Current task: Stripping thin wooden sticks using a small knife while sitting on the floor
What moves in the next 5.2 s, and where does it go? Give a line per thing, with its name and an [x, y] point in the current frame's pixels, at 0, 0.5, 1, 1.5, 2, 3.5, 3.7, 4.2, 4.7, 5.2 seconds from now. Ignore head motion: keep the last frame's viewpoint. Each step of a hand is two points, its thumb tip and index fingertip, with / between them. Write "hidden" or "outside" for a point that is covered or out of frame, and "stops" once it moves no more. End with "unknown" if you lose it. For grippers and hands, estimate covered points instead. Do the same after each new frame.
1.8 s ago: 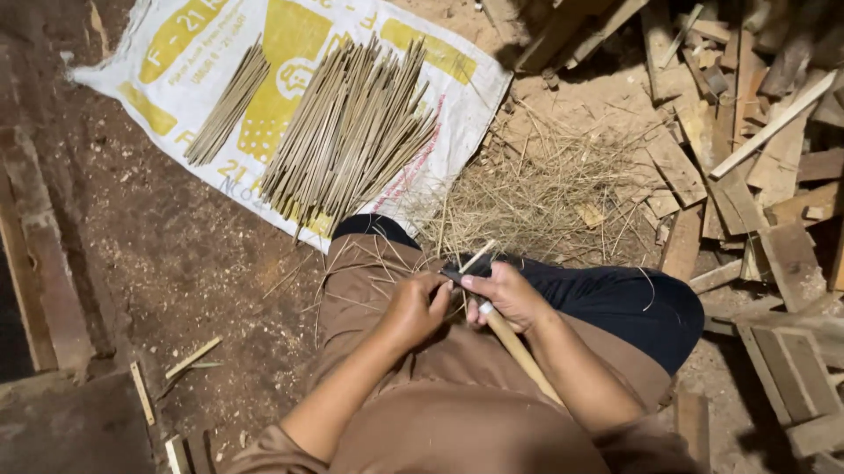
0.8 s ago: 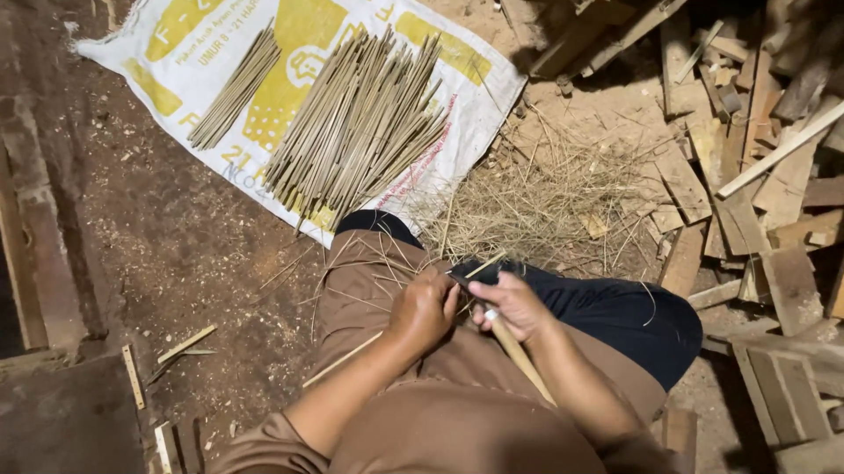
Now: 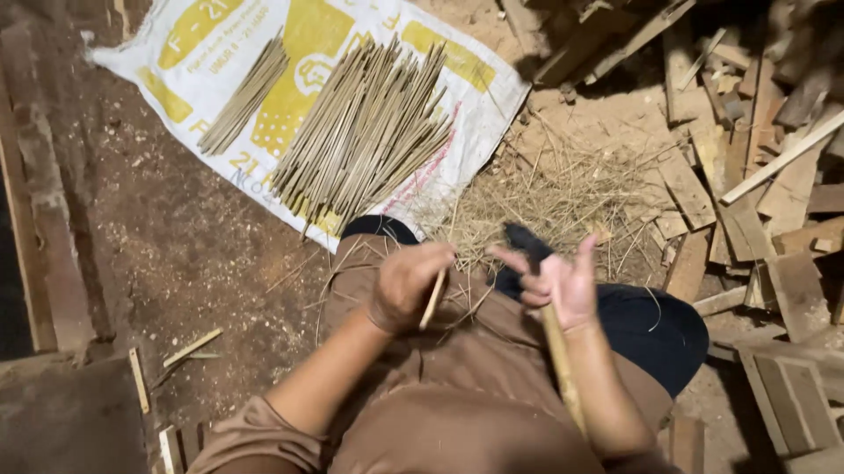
knife with long wooden handle: [557, 342] [576, 339] [573, 335] [533, 345] [508, 347] [545, 331] [623, 304] [526, 333] [550, 311] [514, 269]
thin wooden stick: [437, 290] [488, 271] [497, 263] [516, 244] [527, 240] [503, 250] [500, 261] [510, 239] [456, 262] [401, 241]
left hand: [455, 274]/[458, 257] [439, 286]/[452, 284] [441, 286]/[450, 275] [448, 302]/[455, 303] [455, 295]/[458, 295] [437, 298]/[430, 298] [420, 310]/[414, 308] [426, 295]/[420, 294] [385, 310]/[377, 312] [338, 287]/[330, 294]
right hand: [606, 231]/[510, 234] [564, 250]/[556, 247] [553, 246]/[544, 239] [493, 268]/[494, 263] [469, 289]/[470, 286] [507, 252]/[514, 251] [614, 212]/[609, 213] [486, 261]/[482, 258] [517, 225]/[516, 225] [479, 189]/[482, 188]

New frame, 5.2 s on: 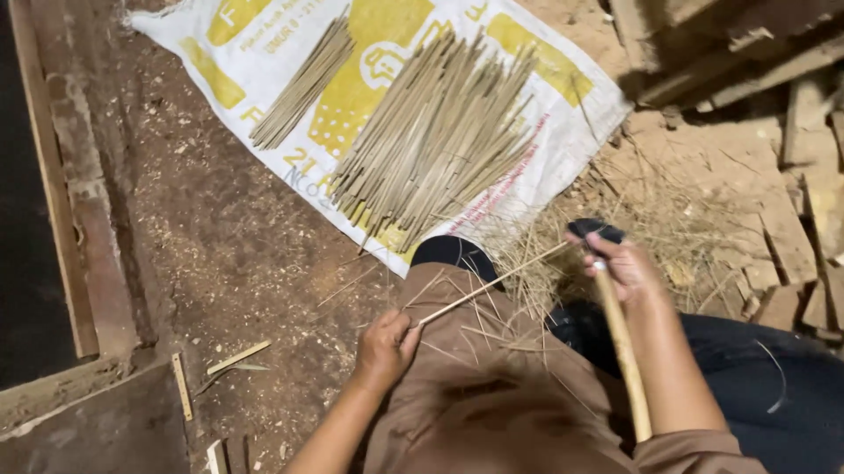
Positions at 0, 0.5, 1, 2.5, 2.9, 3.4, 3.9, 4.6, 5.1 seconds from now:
knife with long wooden handle: [620, 333] [529, 276] [500, 187] [616, 234] [652, 295] [644, 354] [660, 405] [724, 444] [641, 443]
thin wooden stick: [491, 284] [433, 242] [400, 171] hidden hidden hidden hidden hidden hidden
thin wooden stick: hidden hidden hidden hidden hidden hidden [607, 299] [648, 324] [646, 316]
left hand: [417, 329]/[409, 337] [385, 292]/[381, 296] [361, 216]/[356, 218] [413, 164]/[406, 154] [421, 191]/[426, 179] [416, 201]/[413, 202] [538, 346]/[537, 333] [562, 370]/[559, 366] [573, 364]/[574, 359]
right hand: [585, 235]/[587, 233] [480, 197]/[480, 198] [455, 115]/[457, 115] [625, 173]/[627, 168] [677, 200]/[646, 194] [632, 258]/[624, 245] [635, 289]/[635, 283] [699, 312]/[699, 304] [596, 346]/[593, 337]

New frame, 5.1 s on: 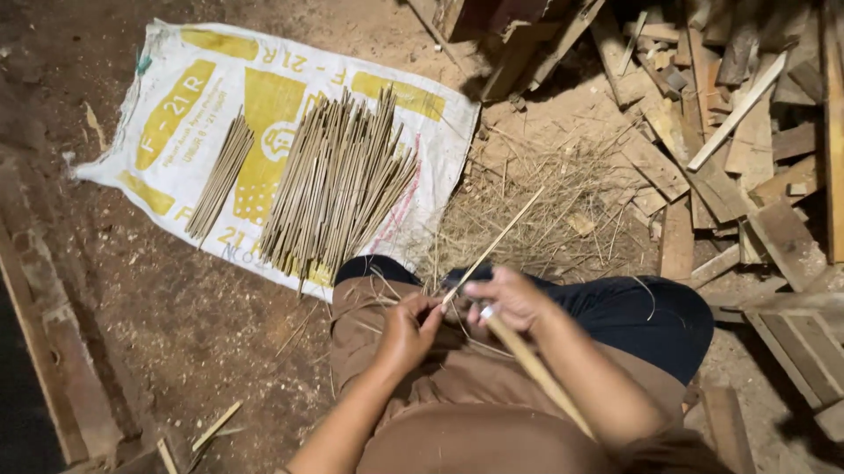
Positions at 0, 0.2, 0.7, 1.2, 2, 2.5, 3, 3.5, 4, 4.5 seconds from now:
knife with long wooden handle: [526, 358] [602, 329] [548, 349] [505, 350] [599, 326] [554, 349] [527, 361] [601, 325] [545, 348] [521, 351]
thin wooden stick: [488, 250] [499, 259] [489, 262] [487, 254] [493, 268] [495, 266] [497, 264] [511, 272] [499, 263] [498, 258]
left hand: [443, 308]/[446, 305] [436, 326]/[440, 321] [441, 318]/[446, 316] [444, 310]/[445, 311] [437, 333]/[450, 320] [439, 325]/[446, 317] [447, 322]/[445, 319] [449, 332]/[445, 330] [441, 319]/[434, 320] [442, 311]/[437, 312]
right hand: [465, 289]/[465, 284] [537, 222]/[539, 218] [486, 268]/[491, 264] [455, 299]/[460, 296] [535, 223]/[536, 215] [498, 271]/[498, 262] [475, 292]/[483, 279] [578, 214]/[582, 215] [492, 273]/[495, 265] [471, 289]/[472, 287]

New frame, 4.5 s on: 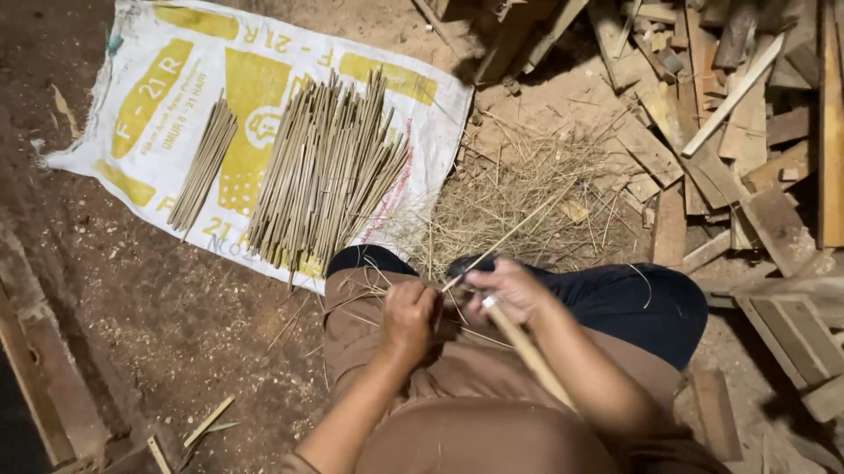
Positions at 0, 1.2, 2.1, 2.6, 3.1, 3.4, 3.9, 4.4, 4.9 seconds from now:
knife with long wooden handle: [518, 340] [549, 329] [493, 329] [516, 327] [534, 340] [560, 329] [579, 320] [581, 310] [591, 312]
thin wooden stick: [494, 246] [408, 326] [337, 290] [419, 275] [460, 269] [463, 270] [481, 267] [473, 269] [471, 268]
left hand: [438, 302]/[433, 302] [443, 308]/[442, 301] [354, 282]/[359, 277] [402, 299]/[424, 291] [425, 309]/[422, 306] [425, 316]/[426, 312] [433, 323]/[435, 323] [434, 329]/[437, 330] [428, 327]/[435, 322]
right hand: [466, 279]/[467, 276] [505, 250]/[504, 240] [443, 277]/[442, 261] [467, 257]/[462, 253] [488, 266]/[487, 260] [503, 231]/[505, 226] [530, 209]/[531, 206] [537, 201]/[539, 200] [547, 198]/[549, 203]

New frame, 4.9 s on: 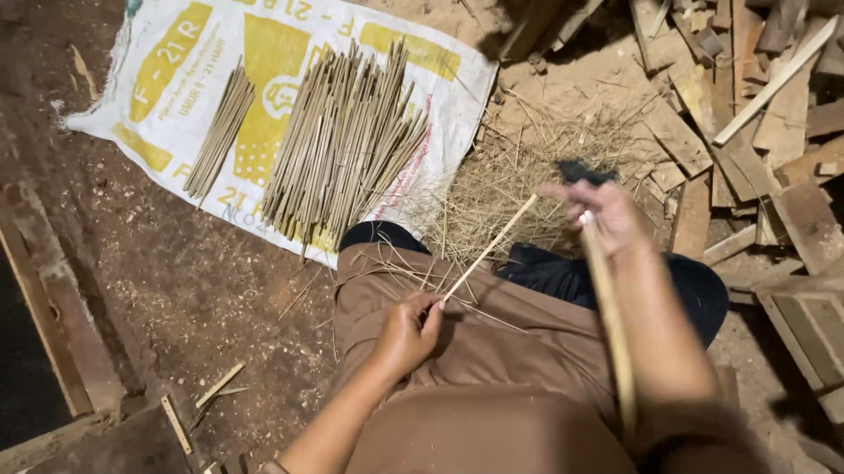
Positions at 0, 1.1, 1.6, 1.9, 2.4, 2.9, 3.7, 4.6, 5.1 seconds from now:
knife with long wooden handle: [608, 300] [540, 334] [590, 315] [513, 336] [515, 335] [553, 321] [590, 310] [521, 320] [561, 308]
thin wooden stick: [487, 250] [489, 259] [495, 255] [502, 240] [500, 237] [506, 232] [490, 242] [429, 300] [405, 319]
left hand: [441, 307]/[448, 303] [444, 312]/[446, 311] [431, 319]/[438, 307] [451, 297]/[455, 299] [444, 292]/[445, 290] [440, 295]/[438, 296] [420, 299]/[418, 299] [452, 284]/[453, 281] [439, 297]/[438, 295]
right hand: [570, 182]/[572, 187] [487, 265]/[493, 269] [551, 217]/[554, 212] [462, 288]/[466, 285] [456, 281]/[466, 274] [506, 230]/[508, 228] [542, 210]/[540, 209] [468, 267]/[472, 260] [514, 222]/[519, 218]

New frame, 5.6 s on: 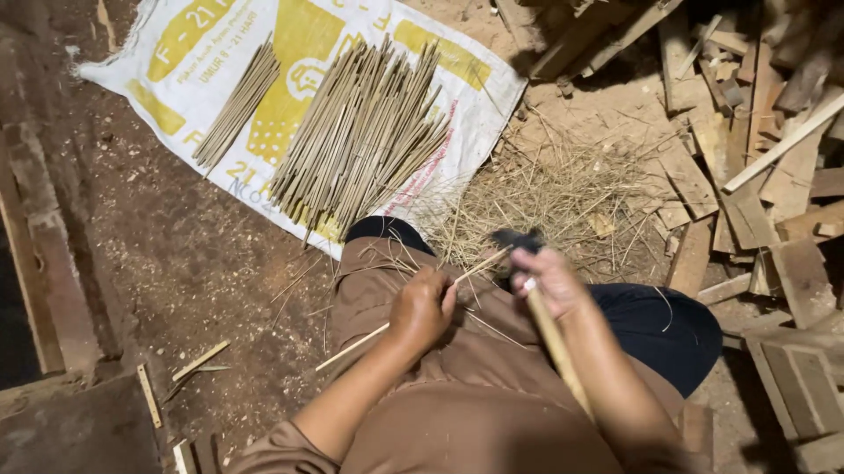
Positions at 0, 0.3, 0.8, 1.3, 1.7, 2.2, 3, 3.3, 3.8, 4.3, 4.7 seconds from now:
knife with long wooden handle: [547, 327] [600, 325] [521, 327] [553, 310] [511, 271] [402, 185] [380, 135] [417, 158] [487, 225] [537, 256] [544, 329]
thin wooden stick: [413, 309] [512, 254] [490, 236] [435, 265] [390, 235] [290, 170] [254, 132] [249, 127] hidden hidden hidden
left hand: [453, 290]/[446, 289] [420, 314]/[422, 312] [412, 299]/[413, 295] [359, 326]/[364, 326] [329, 293]/[331, 289] [237, 216]/[238, 216] [219, 174]/[222, 176] [205, 172]/[217, 177] [347, 172]/[337, 168] [323, 199]/[322, 201] [411, 275]/[418, 270]
right hand: [513, 251]/[517, 252] [572, 224]/[575, 220] [475, 265]/[472, 258] [514, 222]/[522, 216] [467, 181]/[470, 180] [333, 120]/[336, 119] [339, 75]/[344, 73] [376, 94]/[378, 91] [464, 167]/[462, 162] [507, 171]/[501, 165] [508, 237]/[503, 232]

